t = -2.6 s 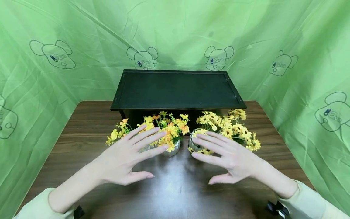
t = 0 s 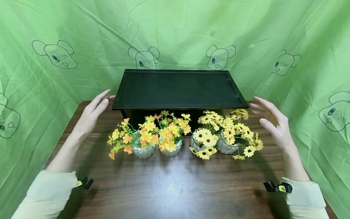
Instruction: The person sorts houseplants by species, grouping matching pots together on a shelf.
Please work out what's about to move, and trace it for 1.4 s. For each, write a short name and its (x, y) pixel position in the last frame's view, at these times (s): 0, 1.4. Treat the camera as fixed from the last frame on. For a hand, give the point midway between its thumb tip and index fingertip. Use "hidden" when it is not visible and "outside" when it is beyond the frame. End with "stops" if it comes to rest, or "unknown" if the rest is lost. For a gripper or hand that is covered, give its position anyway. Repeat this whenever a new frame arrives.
left hand: (106, 94) (115, 102)
right hand: (262, 109) (256, 124)

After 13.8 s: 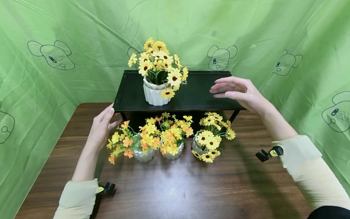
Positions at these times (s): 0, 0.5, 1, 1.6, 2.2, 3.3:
right hand: (221, 87) (233, 95) (238, 113) (240, 126) (235, 132) (218, 150)

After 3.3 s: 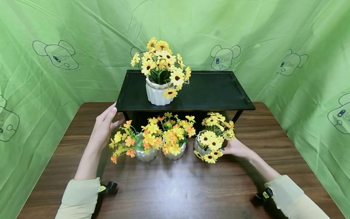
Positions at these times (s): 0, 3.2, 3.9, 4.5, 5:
white pot of yellow daisies: (211, 139) (234, 84) (221, 75) (217, 76) (217, 76)
right hand: (220, 151) (238, 88) (223, 77) (219, 77) (218, 79)

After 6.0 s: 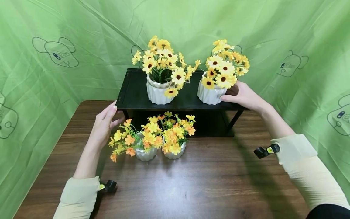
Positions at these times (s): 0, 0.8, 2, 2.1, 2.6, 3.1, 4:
right hand: (219, 87) (232, 93) (212, 124) (208, 126) (189, 137) (179, 143) (175, 144)

